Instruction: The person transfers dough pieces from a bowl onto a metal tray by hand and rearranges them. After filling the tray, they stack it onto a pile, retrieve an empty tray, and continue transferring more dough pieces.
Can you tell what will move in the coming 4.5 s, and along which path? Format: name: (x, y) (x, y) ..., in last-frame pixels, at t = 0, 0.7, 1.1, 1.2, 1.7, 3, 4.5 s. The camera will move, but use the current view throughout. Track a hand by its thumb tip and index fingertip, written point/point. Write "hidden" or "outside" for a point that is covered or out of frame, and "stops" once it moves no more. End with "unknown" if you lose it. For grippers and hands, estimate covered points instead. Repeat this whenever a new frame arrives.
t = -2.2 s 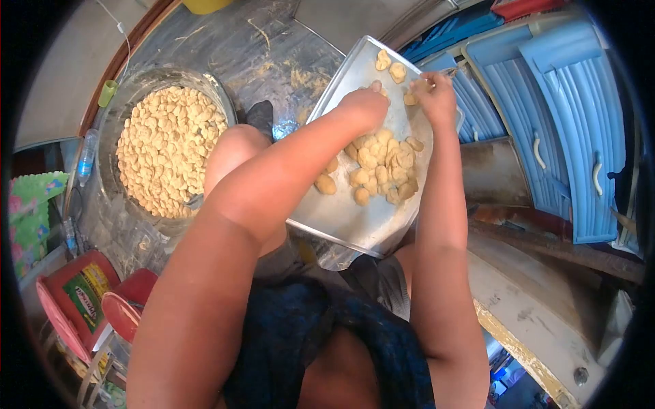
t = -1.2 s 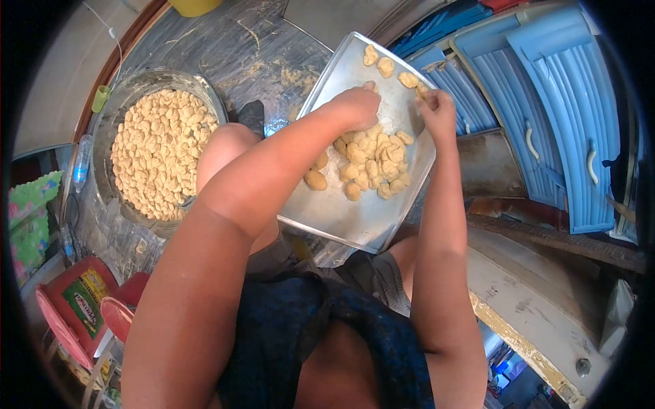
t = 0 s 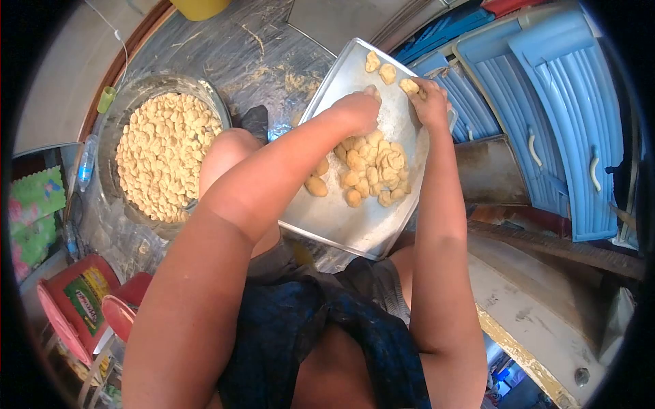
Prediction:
oval dough piece: hidden hidden (366, 137) (383, 127) (399, 101) stops
left hand: (371, 124)/(373, 102) (365, 103)/(366, 88) (364, 116)/(379, 105) (364, 114)/(380, 104) (372, 111)/(381, 102) (383, 121)/(384, 108) (357, 101)/(362, 92)
right hand: (408, 97)/(416, 79) (385, 99)/(390, 89) (369, 144)/(367, 129) (387, 129)/(385, 118) (388, 116)/(399, 110) (423, 129)/(431, 121) (367, 132)/(370, 120)

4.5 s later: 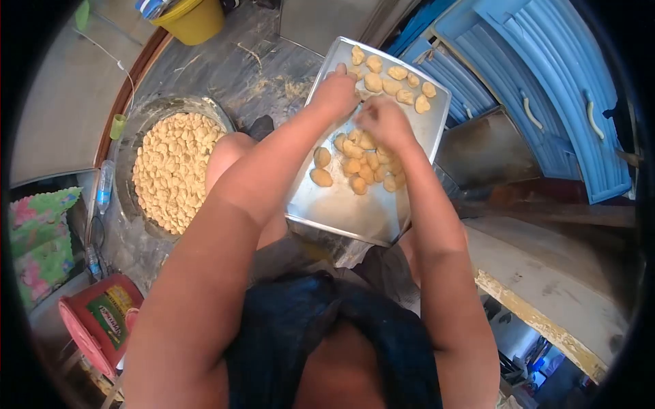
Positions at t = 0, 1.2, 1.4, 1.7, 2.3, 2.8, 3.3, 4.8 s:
left hand: (348, 93)/(352, 84) (382, 113)/(391, 104) (386, 114)/(395, 103) (389, 126)/(403, 114) (378, 91)/(376, 85) (348, 94)/(342, 80) (367, 100)/(372, 91) (365, 119)/(366, 109)
right hand: (362, 120)/(363, 109) (397, 118)/(405, 110) (395, 132)/(404, 127) (417, 120)/(423, 118) (412, 111)/(419, 100) (407, 104)/(407, 89) (391, 112)/(395, 100) (384, 127)/(384, 114)

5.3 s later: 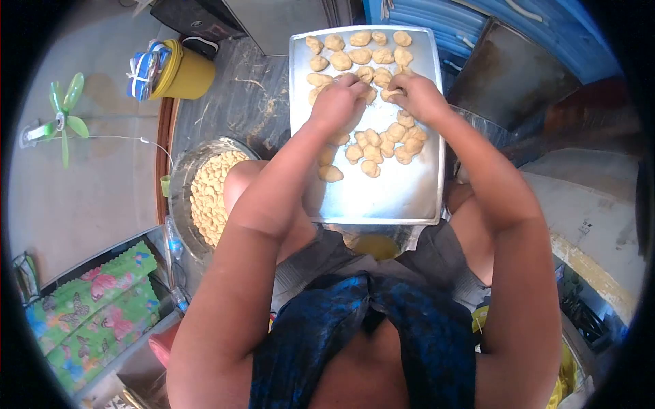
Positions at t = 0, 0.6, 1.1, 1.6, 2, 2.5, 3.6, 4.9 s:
left hand: (362, 101)/(365, 93) (370, 103)/(379, 84) (347, 82)/(351, 73) (316, 80)/(310, 77) (342, 93)/(337, 82) (358, 101)/(350, 88) (375, 110)/(373, 91) (366, 93)/(363, 85)
right hand: (391, 98)/(393, 89) (416, 86)/(409, 74) (410, 120)/(402, 110) (414, 99)/(416, 87) (408, 96)/(405, 85) (403, 98)/(392, 94) (410, 57)/(404, 50) (394, 81)/(385, 70)

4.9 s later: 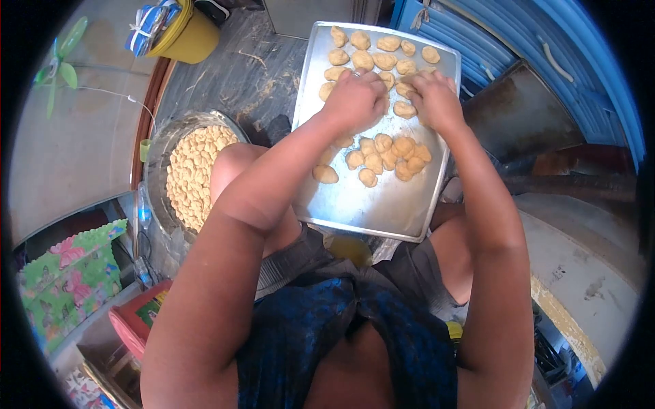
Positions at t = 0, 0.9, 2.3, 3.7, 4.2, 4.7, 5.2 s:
left hand: (384, 101)/(382, 92) (341, 147)/(345, 137) (375, 132)/(376, 123) (320, 157)/(323, 138) (325, 141)/(326, 127) (342, 141)/(351, 135) (365, 151)/(370, 135)
right hand: (413, 96)/(407, 82) (380, 151)/(374, 138) (399, 135)/(401, 117) (408, 150)/(410, 136) (358, 146)/(358, 136) (375, 154)/(374, 133) (402, 152)/(405, 135)

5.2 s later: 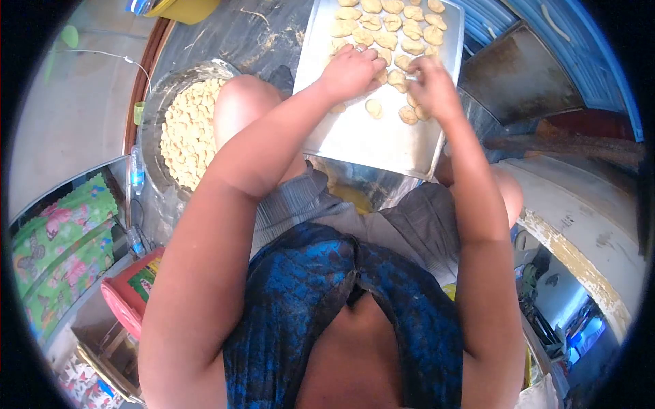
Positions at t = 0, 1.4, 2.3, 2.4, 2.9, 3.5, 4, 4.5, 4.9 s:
handful of dough pieces: hidden hidden hidden hidden hidden hidden hidden (232, 135) (215, 146)
left hand: (373, 84)/(379, 69) (332, 81)/(332, 73) (381, 107)/(385, 96) (379, 104)/(382, 94) (377, 98)/(375, 93) (312, 66)/(305, 49) (205, 155)/(202, 157) (246, 135)/(234, 120) (228, 135)/(223, 132)
right hand: (411, 84)/(414, 68) (358, 91)/(355, 87) (400, 104)/(401, 92) (399, 106)/(401, 92) (394, 105)/(401, 91) (215, 181)/(213, 168) (131, 189)/(119, 177) (218, 165)/(210, 154) (204, 143)/(204, 131)

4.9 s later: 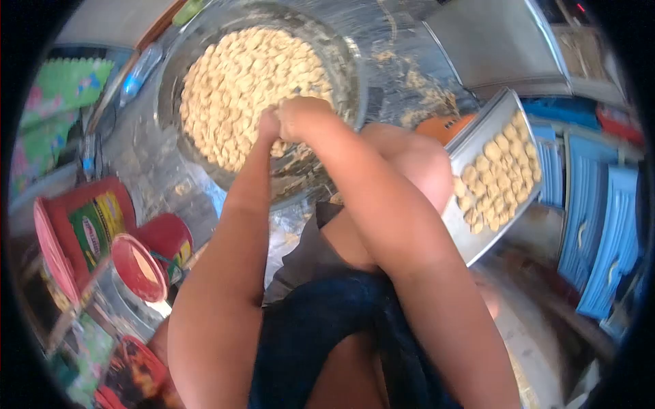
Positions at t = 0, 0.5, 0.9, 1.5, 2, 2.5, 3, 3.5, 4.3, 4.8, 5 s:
handful of dough pieces: (276, 128) (259, 158) (468, 245) (438, 215) (440, 220) (439, 220) (440, 219) (464, 245) (471, 233) (468, 231) (484, 210)
left hand: (284, 118)/(279, 109) (266, 158)/(249, 106) (469, 250)/(482, 223) (431, 216)/(437, 192) (433, 221)/(448, 190) (430, 219)/(445, 197) (432, 233)/(441, 208) (465, 243)/(475, 232) (479, 212)/(485, 217) (482, 207)/(490, 216) (494, 178)/(506, 198)
right hand: (293, 135)/(291, 113) (262, 149)/(271, 121) (485, 251)/(476, 228) (472, 247)/(481, 245) (481, 241)/(492, 238) (471, 239)/(482, 232) (427, 237)/(450, 224) (460, 254)/(474, 239) (465, 243)/(484, 234) (496, 250)/(509, 231) (468, 227)/(479, 211)

